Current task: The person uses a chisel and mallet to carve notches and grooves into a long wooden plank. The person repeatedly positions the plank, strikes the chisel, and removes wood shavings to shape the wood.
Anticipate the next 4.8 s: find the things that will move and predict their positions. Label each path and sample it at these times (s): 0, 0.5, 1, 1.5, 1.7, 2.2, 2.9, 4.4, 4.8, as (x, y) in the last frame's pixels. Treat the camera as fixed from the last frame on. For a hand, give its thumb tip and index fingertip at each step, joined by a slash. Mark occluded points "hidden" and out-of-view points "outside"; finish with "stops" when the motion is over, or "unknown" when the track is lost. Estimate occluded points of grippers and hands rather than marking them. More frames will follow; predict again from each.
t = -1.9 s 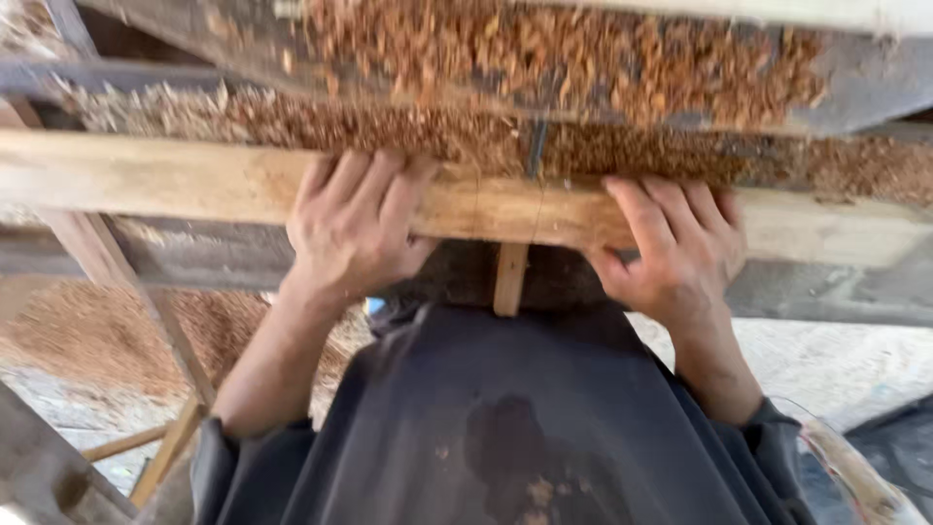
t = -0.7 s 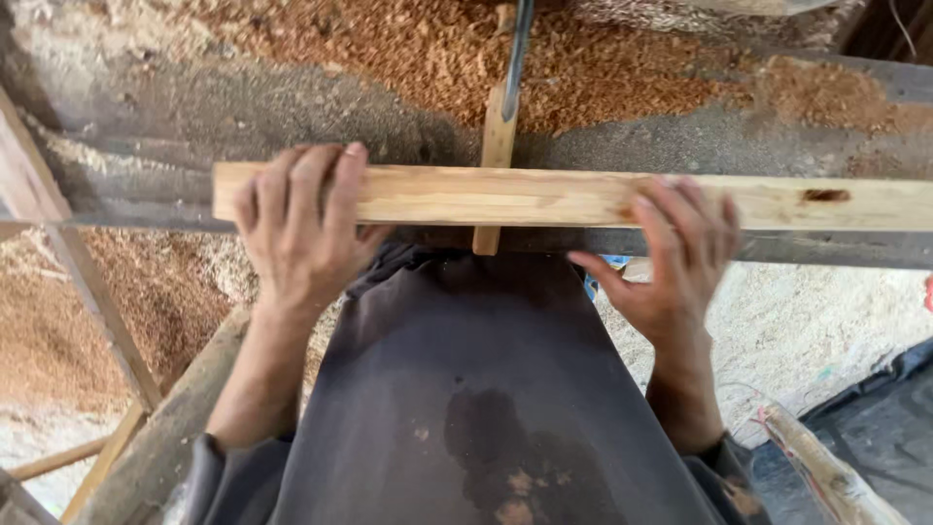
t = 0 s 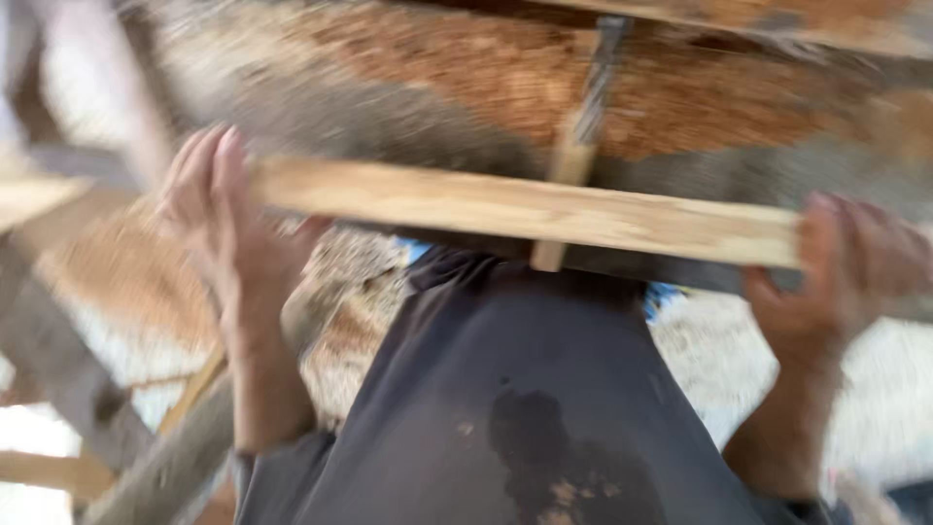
long pale wooden plank: (561, 214) (686, 217) (673, 190) (678, 166) (680, 163) (684, 161) (702, 149) (696, 154) (705, 138)
left hand: (348, 209)/(246, 150) (482, 228)/(427, 143) (496, 162)/(507, 151) (479, 127)/(504, 143) (479, 121)/(503, 141) (480, 112)/(506, 133) (481, 86)/(505, 110) (499, 109)/(514, 127) (501, 95)/(511, 113)
right hand: (773, 246)/(824, 209) (755, 257)/(828, 213) (618, 231)/(693, 181) (631, 216)/(695, 175) (632, 212)/(698, 171) (628, 209)/(699, 166) (633, 184)/(710, 139) (644, 209)/(713, 164) (657, 193)/(726, 145)

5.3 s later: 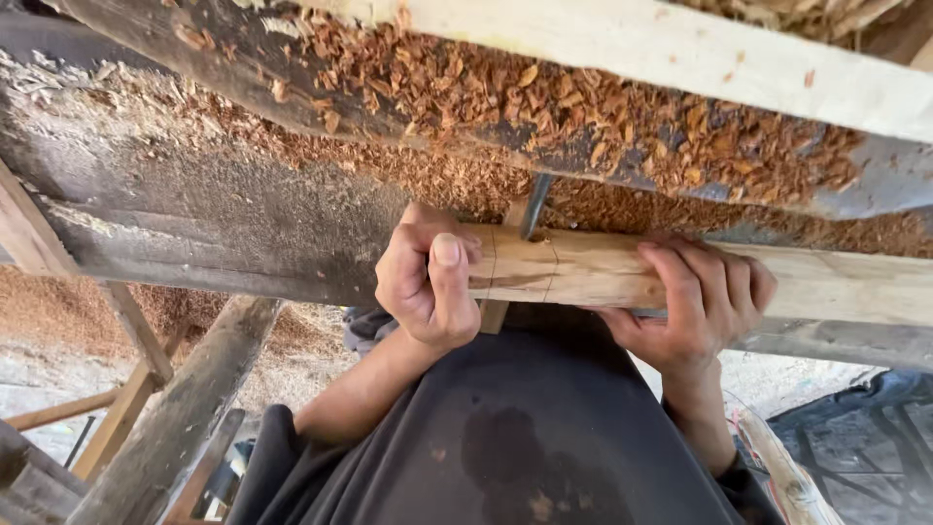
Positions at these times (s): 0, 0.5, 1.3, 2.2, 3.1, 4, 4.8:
long pale wooden plank: (630, 273) (636, 266) (639, 259) (632, 265) (645, 256) (640, 271) (642, 273)
left hand: (443, 241)/(456, 248) (446, 236)/(460, 239) (449, 216)/(463, 222) (462, 236)/(472, 241) (457, 217)/(471, 223) (473, 243)/(484, 244) (469, 246)/(483, 247)
right hand: (591, 298)/(650, 251) (595, 297)/(652, 249) (597, 286)/(661, 236) (599, 298)/(660, 253) (606, 289)/(670, 236) (608, 303)/(667, 256) (613, 303)/(669, 257)

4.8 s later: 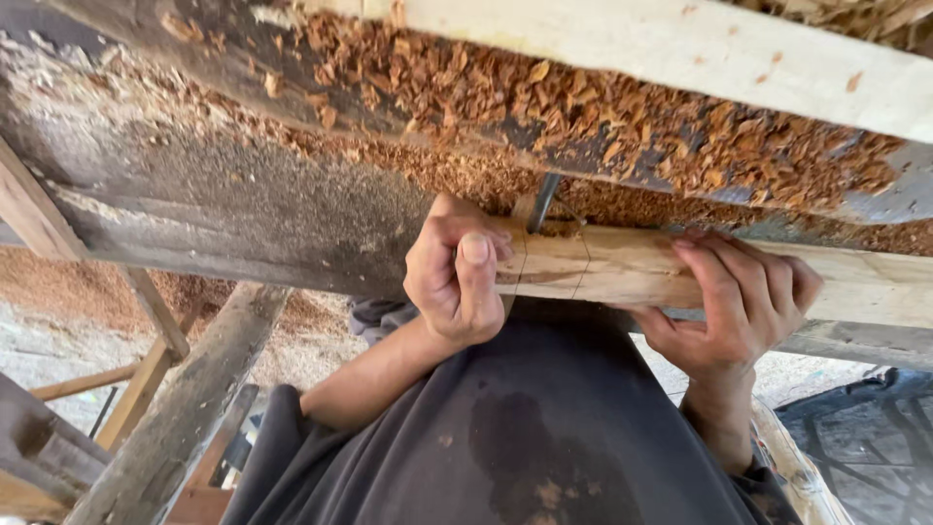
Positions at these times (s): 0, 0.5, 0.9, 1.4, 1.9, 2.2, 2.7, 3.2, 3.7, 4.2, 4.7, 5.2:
long pale wooden plank: (656, 268) (746, 271) (884, 330) (692, 275) (685, 267) (686, 265) (690, 265) (665, 261) (650, 281) (652, 268) (639, 274) (614, 276)
left hand: (474, 238)/(490, 238) (454, 243)/(446, 213) (432, 242)/(435, 243) (468, 248)/(482, 244) (477, 239)/(490, 239) (479, 239)/(492, 238) (481, 225)/(494, 226) (487, 210)/(497, 213) (466, 209)/(480, 215) (469, 208)/(481, 214) (445, 213)/(455, 221) (425, 217)/(444, 217)
right hand: (623, 297)/(685, 250) (659, 293)/(698, 248) (739, 305)/(758, 266) (689, 283)/(754, 255) (688, 284)/(759, 249) (697, 277)/(764, 248) (702, 272)/(764, 249) (630, 276)/(705, 228) (606, 273)/(669, 237) (606, 275)/(665, 240) (595, 281)/(645, 254) (569, 280)/(631, 249)

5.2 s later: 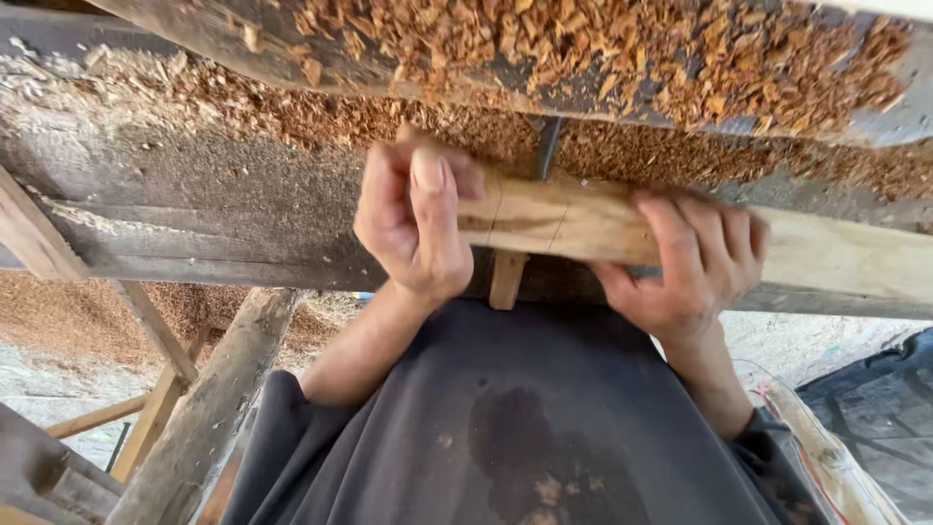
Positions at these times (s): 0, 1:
left hand: (428, 175)/(448, 178) (429, 137)/(452, 145)

